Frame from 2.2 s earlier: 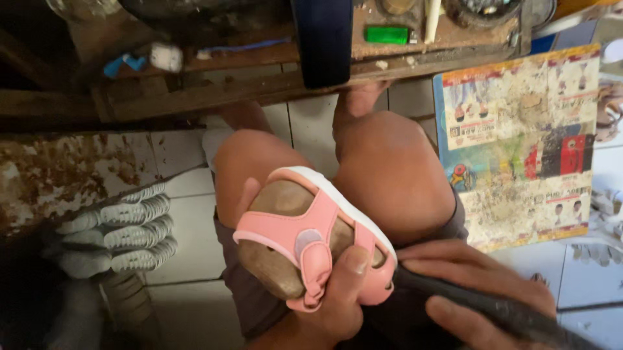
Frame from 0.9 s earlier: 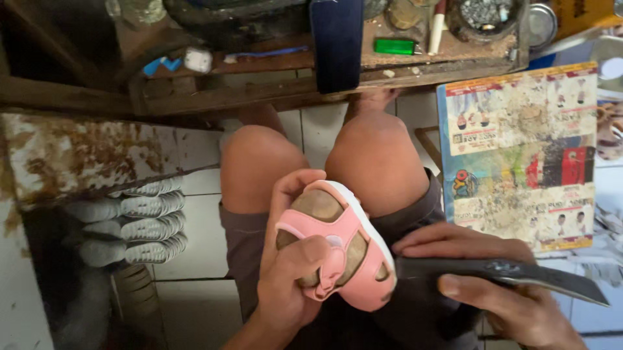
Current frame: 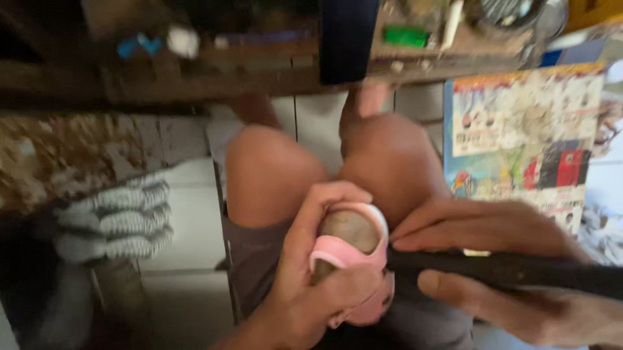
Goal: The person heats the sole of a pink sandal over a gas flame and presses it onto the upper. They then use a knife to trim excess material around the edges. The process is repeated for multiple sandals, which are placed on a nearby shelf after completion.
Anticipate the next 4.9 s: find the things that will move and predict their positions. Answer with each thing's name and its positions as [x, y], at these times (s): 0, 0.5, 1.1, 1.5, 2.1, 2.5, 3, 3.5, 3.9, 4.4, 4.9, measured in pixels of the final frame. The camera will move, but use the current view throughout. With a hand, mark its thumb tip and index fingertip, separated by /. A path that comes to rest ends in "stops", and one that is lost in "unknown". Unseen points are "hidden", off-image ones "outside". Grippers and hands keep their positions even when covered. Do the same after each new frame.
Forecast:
pink sandal with white sole on a last: [352, 262] [354, 265] [415, 270] [454, 264] [454, 317] [457, 331] [493, 204] [472, 229] [489, 297] [351, 292] [370, 270]
black T-shaped metal hammer tool: [506, 272] [511, 260] [485, 175] [498, 201] stops
left hand: [369, 276]/[363, 200] [372, 284]/[368, 208] outside/[411, 203] [513, 335]/[454, 193] outside/[483, 275] outside/[493, 309] [510, 244]/[514, 143] [492, 238]/[493, 186] outside/[481, 268] [332, 346]/[331, 212] [388, 324]/[333, 219]
right hand: [439, 284]/[416, 253] [438, 278]/[412, 244] [475, 177]/[485, 154] [455, 253]/[491, 194] outside/[452, 224] outside/[440, 252] [494, 241]/[559, 142] [478, 227]/[493, 158] [509, 321]/[497, 264] [442, 306]/[397, 222] [440, 304]/[391, 223]

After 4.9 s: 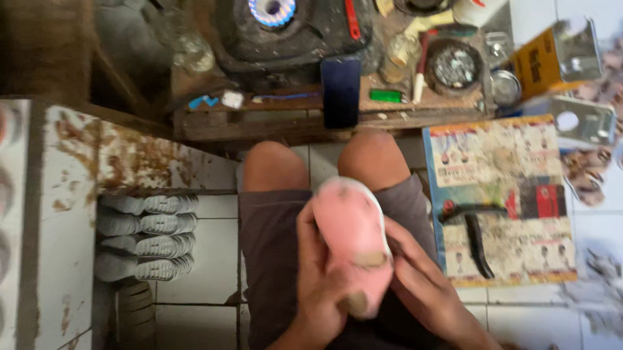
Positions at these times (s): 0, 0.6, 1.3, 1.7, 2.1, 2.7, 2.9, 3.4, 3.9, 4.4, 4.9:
pink sandal with white sole on a last: [352, 243] [388, 273] [508, 195] [530, 214] [528, 215] [512, 140] [423, 175] [439, 193] [315, 239] outside outside
left hand: [359, 264]/[325, 201] [417, 281]/[369, 237] [406, 268]/[407, 232] [491, 263]/[493, 241] [483, 266]/[488, 244] [455, 162]/[463, 147] [452, 151]/[454, 147] [472, 212]/[457, 170] [299, 332]/[347, 249] outside outside
right hand: [406, 270]/[375, 223] [390, 318]/[388, 248] [541, 201]/[521, 196] [552, 225]/[551, 226] [538, 226]/[564, 222] [521, 184]/[505, 161] [456, 194]/[427, 190] [452, 204]/[451, 165] [335, 233]/[302, 194] [231, 233]/[203, 218] [256, 179]/[243, 165]

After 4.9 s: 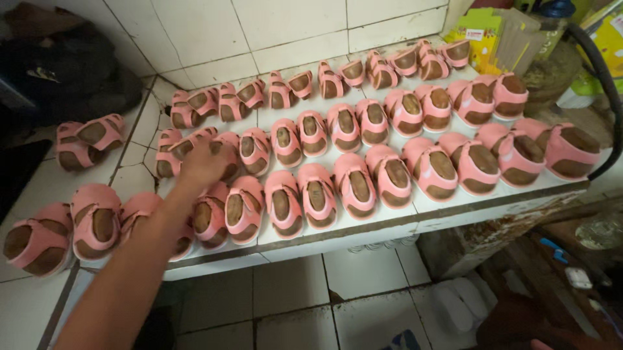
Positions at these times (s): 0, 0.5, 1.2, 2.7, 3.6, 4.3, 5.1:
pink sandal with white sole on a last: [226, 156] [219, 154] [201, 148] hidden hidden hidden hidden
pink sandal upper on a last: [192, 144] [192, 144] [153, 55] outside outside outside outside
white sandal sole: hidden hidden hidden hidden [611, 268] outside outside
left hand: [231, 144]/[220, 138] [260, 156]/[249, 120] [157, 145]/[48, 67] [451, 328]/[449, 320] [614, 274]/[616, 284] outside outside
right hand: [509, 330]/[510, 310] [479, 317]/[475, 292] [394, 256]/[372, 236] outside outside outside outside

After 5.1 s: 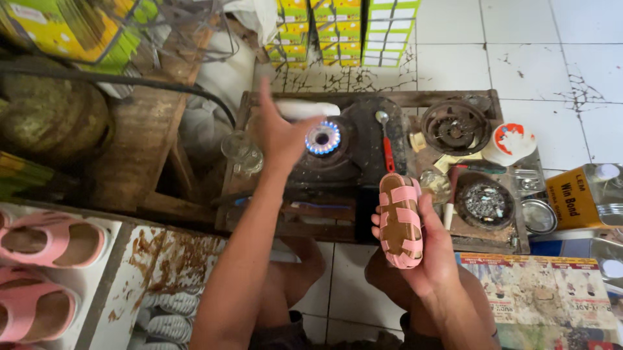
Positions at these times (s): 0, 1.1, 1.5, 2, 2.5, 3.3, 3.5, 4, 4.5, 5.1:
pink sandal upper on a last: [400, 221] [311, 105] [338, 137] [294, 100] [348, 153] outside outside outside outside outside
white sandal sole: [306, 109] [323, 245] [337, 254] [323, 239] [322, 231] [341, 345] outside outside outside outside
left hand: [320, 118]/[264, 79] [320, 225]/[321, 205] [324, 231]/[343, 220] [301, 223]/[322, 208] [299, 214]/[316, 200] [311, 326]/[332, 286] [315, 346]/[338, 305] [318, 342]/[338, 309] outside/[343, 326] outside
right hand: [428, 195]/[391, 191] [306, 106]/[322, 95] [330, 141]/[335, 125] [287, 103]/[298, 88] [341, 141]/[354, 143] outside/[396, 318] outside/[389, 334] outside/[382, 329] outside outside

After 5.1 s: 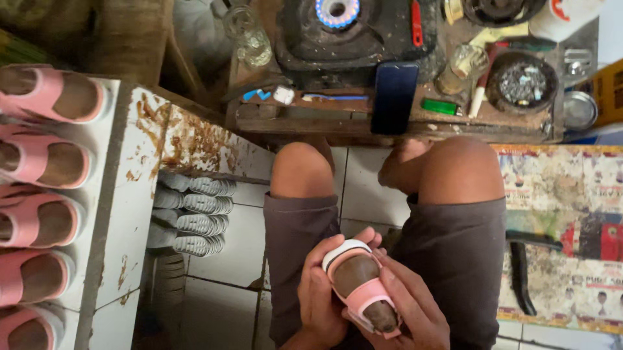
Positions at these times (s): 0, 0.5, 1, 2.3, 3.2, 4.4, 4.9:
pink sandal upper on a last: [362, 289] [364, 294] [364, 298] [375, 297] [459, 328] outside outside
white sandal sole: [337, 261] [337, 262] [339, 264] [346, 275] [432, 296] [402, 320] [403, 332]
left hand: [311, 272]/[339, 238] [314, 281]/[340, 245] [312, 284]/[340, 249] [324, 288]/[346, 253] outside/[424, 293] [374, 327]/[397, 330] outside/[404, 339]
right hand: [343, 310]/[381, 268] [346, 313]/[382, 272] [353, 317]/[381, 274] [362, 323]/[392, 267] [498, 333]/[499, 271] outside/[429, 327] outside/[442, 304]

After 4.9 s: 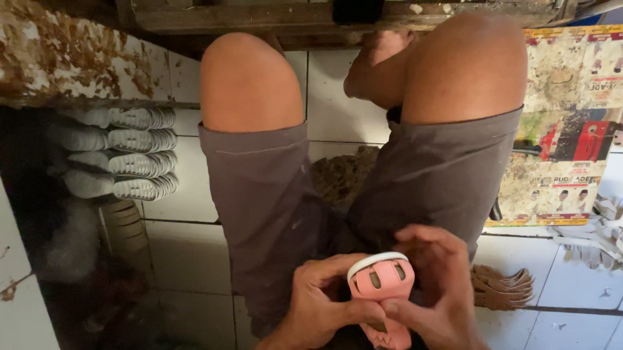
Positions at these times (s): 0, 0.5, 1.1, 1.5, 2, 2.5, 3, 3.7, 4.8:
black T-shaped metal hammer tool: [498, 204] [498, 204] [498, 204] [498, 204] [498, 204] [498, 204] [498, 204] [489, 170] [519, 237]
pink sandal upper on a last: [384, 297] [354, 150] [376, 48] [373, 82] [353, 201] [359, 227] [366, 195] [386, 238] [366, 194]
white sandal sole: [376, 260] [395, 163] [379, 85] [369, 109] [391, 193] [382, 190] [395, 166] [417, 201] [400, 182]
left hand: [377, 312]/[377, 266] [372, 191]/[361, 108] [410, 82]/outside [396, 106]/[389, 57] [312, 170]/[346, 103] [354, 229]/[358, 160] [388, 212]/[368, 141] [386, 239]/[368, 153] [352, 178]/[378, 138]
right hand: [385, 303]/[417, 225] [361, 235]/[390, 166] [414, 102]/[422, 43] [405, 135]/[432, 81] [361, 265]/[368, 185] [405, 222]/[405, 175] [417, 210]/[425, 159] [474, 170]/[477, 154] [444, 249]/[423, 221]

